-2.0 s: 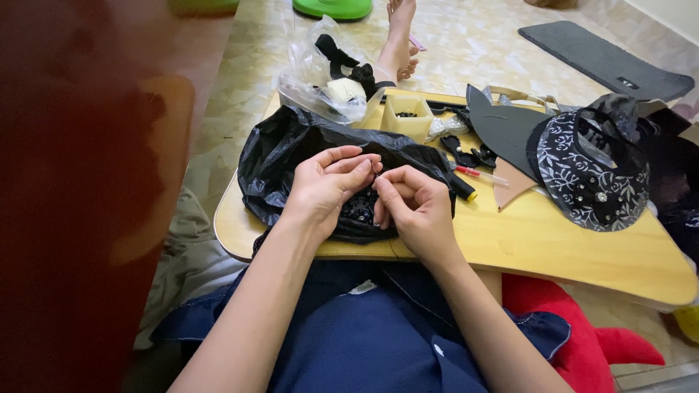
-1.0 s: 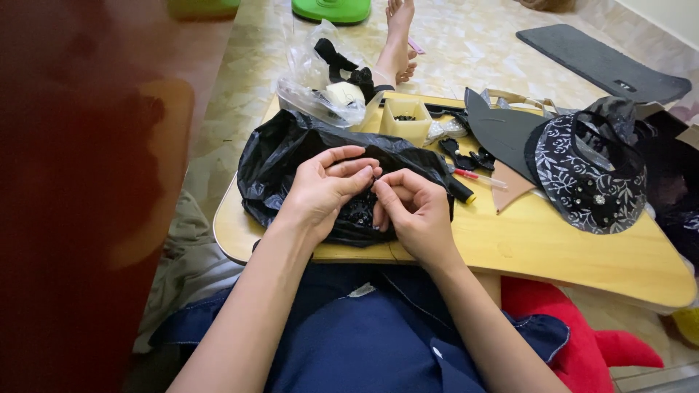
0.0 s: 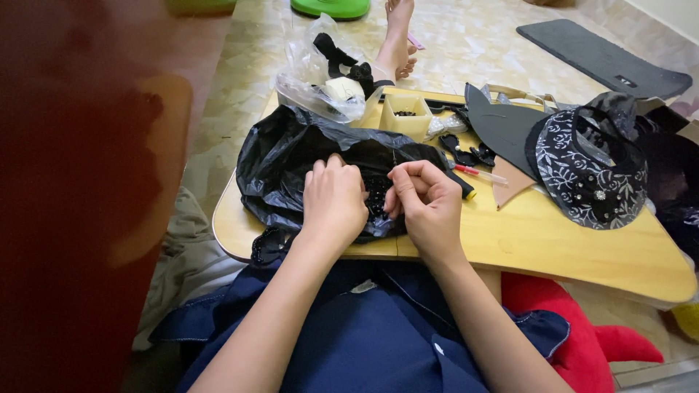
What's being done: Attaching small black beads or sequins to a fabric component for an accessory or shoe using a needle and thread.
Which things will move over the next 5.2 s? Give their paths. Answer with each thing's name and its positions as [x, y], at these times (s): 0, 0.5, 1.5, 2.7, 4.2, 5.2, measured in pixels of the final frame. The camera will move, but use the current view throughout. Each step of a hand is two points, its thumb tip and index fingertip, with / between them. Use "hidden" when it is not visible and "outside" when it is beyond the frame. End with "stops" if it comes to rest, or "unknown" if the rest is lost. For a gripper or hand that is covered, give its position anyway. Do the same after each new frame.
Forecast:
sewing needle with black thread: [394, 159] [388, 166] [382, 167] [394, 157] [392, 152] [388, 162]
left hand: [361, 195]/[354, 197] [356, 169]/[353, 171] [380, 167]/[368, 154] [320, 192]/[324, 190] [330, 183]/[326, 188] [377, 148]/[364, 150]
right hand: [399, 169]/[389, 178] [394, 172]/[385, 179] [387, 176]/[380, 183] [400, 171]/[393, 158] stops

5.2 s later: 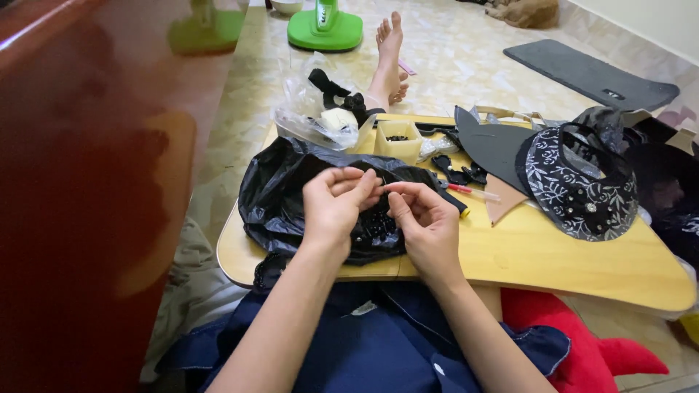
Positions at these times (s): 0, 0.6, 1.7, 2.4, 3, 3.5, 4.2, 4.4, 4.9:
sewing needle with black thread: [382, 187] [389, 187] [393, 186] [391, 185] [393, 184] [394, 185] [399, 181] [406, 181] [404, 177]
left hand: [371, 173]/[359, 176] [374, 168]/[367, 177] [379, 167]/[371, 175] [370, 166]/[364, 169] [375, 168]/[368, 163] [378, 170]/[370, 164] [391, 174]/[378, 161] [402, 183]/[383, 168] [395, 211]/[387, 168]
right hand: [391, 195]/[387, 186] [400, 190]/[393, 187] [403, 189]/[396, 185] [401, 188]/[397, 187] [400, 188]/[396, 187] [401, 187]/[397, 187] [403, 185]/[401, 182] [406, 185]/[412, 179] [423, 169]/[416, 177]

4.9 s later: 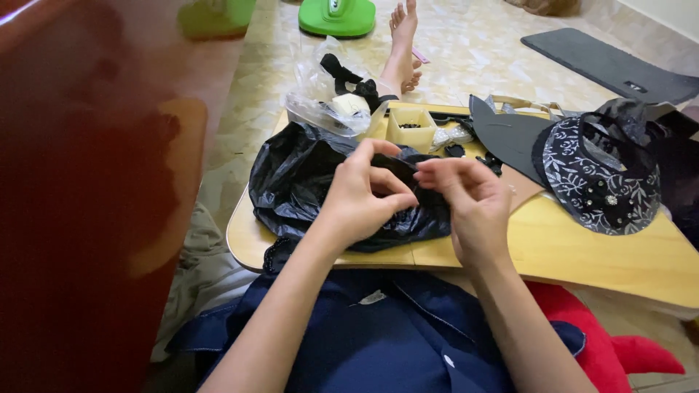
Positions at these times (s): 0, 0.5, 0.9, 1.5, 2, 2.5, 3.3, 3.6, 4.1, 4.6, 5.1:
black beaded fabric bow: [282, 255] [312, 262] [376, 224] [337, 247] [340, 227] [374, 204] [390, 201] [394, 193] [402, 190] [400, 186] [402, 184]
sewing needle with black thread: [418, 167] [488, 141] [569, 147] [382, 176] [378, 195] [395, 183] [409, 168] [409, 157] stops
left hand: [407, 201]/[400, 157] [402, 197]/[405, 157] [345, 195]/[357, 165] [382, 221]/[386, 193] [371, 193]/[379, 181] [370, 202]/[379, 192] [391, 175]/[396, 171] [395, 158]/[400, 156] [399, 157]/[404, 151] [400, 152]/[404, 145] [402, 152]/[403, 144]
right hand: [438, 159]/[431, 167] [504, 132]/[503, 159] [576, 144]/[561, 160] [388, 188]/[379, 182] [382, 199]/[388, 216] [403, 181]/[402, 192] [414, 173]/[407, 168] [420, 163]/[414, 160] [421, 157]/[415, 156] [414, 161]/[412, 155] [411, 164]/[409, 158]

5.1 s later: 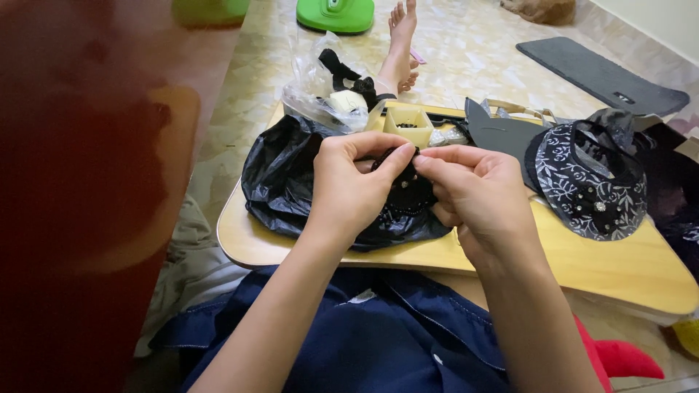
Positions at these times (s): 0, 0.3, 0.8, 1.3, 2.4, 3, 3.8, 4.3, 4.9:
black beaded fabric bow: [405, 183] [408, 181] [405, 191] [408, 200] [413, 193] [407, 191] [400, 182] [401, 183] [384, 178]
sewing needle with black thread: [416, 154] [418, 156] [413, 162] [412, 166] [415, 159] [409, 156] [405, 148] [403, 149] [426, 142]
left hand: [406, 151]/[407, 144] [377, 109]/[401, 149] [381, 129]/[394, 145] [402, 162]/[406, 158] [411, 169]/[408, 157] [398, 157]/[403, 158] [396, 150]/[398, 142] [396, 149]/[400, 142] [379, 147]/[383, 140]
right hand: [416, 164]/[413, 158] [420, 161]/[416, 154] [417, 169]/[412, 165] [412, 175]/[412, 172] [426, 163]/[427, 164] [421, 160]/[422, 164] [415, 155]/[412, 149] [415, 157]/[409, 153] [431, 149]/[422, 160]

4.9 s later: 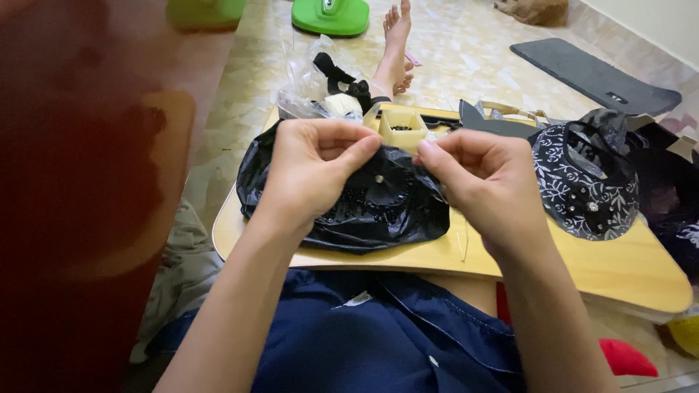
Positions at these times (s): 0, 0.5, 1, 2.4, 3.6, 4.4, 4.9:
black beaded fabric bow: [379, 179] [306, 159] [304, 147] [367, 167] [404, 181] [355, 181] [365, 193]
sewing needle with black thread: [421, 143] [479, 169] [543, 129] [379, 128] [415, 135] [478, 154] [385, 166]
left hand: [374, 149]/[377, 142] [291, 134]/[291, 130] [286, 120]/[284, 115] [367, 127]/[368, 115] [407, 151]/[411, 144] [362, 150]/[362, 143] [380, 162]/[382, 151]
right hand: [426, 151]/[417, 161] [485, 175]/[478, 190] [550, 126]/[538, 137] [387, 141]/[377, 150] [423, 140]/[410, 133] [480, 147]/[482, 155] [384, 175]/[383, 170]

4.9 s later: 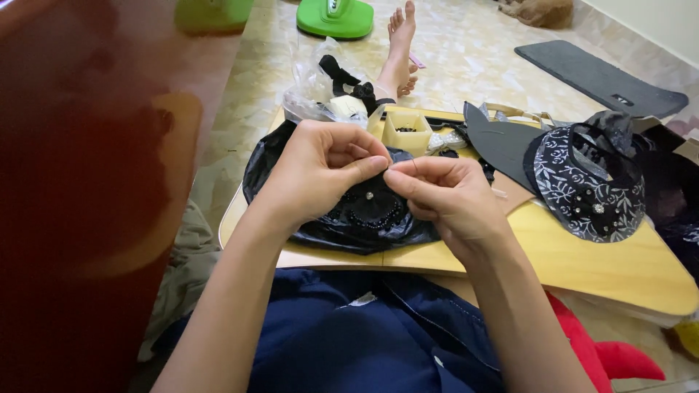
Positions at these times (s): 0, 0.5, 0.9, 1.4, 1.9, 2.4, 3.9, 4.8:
black beaded fabric bow: [369, 196] [395, 178] [394, 168] [393, 164] [391, 167] [395, 171] [402, 172] [396, 174]
sewing needle with black thread: [389, 170] [410, 159] [411, 153] [412, 156] [439, 146] [428, 146] [432, 150] [416, 155]
left hand: [384, 166]/[386, 155] [403, 157]/[394, 152] [404, 133]/[396, 132] [405, 130]/[401, 145] [411, 134]/[402, 149] [422, 138]/[414, 153] [424, 145]/[413, 160] [426, 154]/[414, 159]
right hand: [387, 179]/[387, 174] [412, 161]/[414, 163] [412, 152]/[414, 152] [409, 159]/[413, 160] [450, 142]/[434, 143] [428, 147]/[429, 143] [430, 147]/[431, 145] [413, 160]/[424, 144]

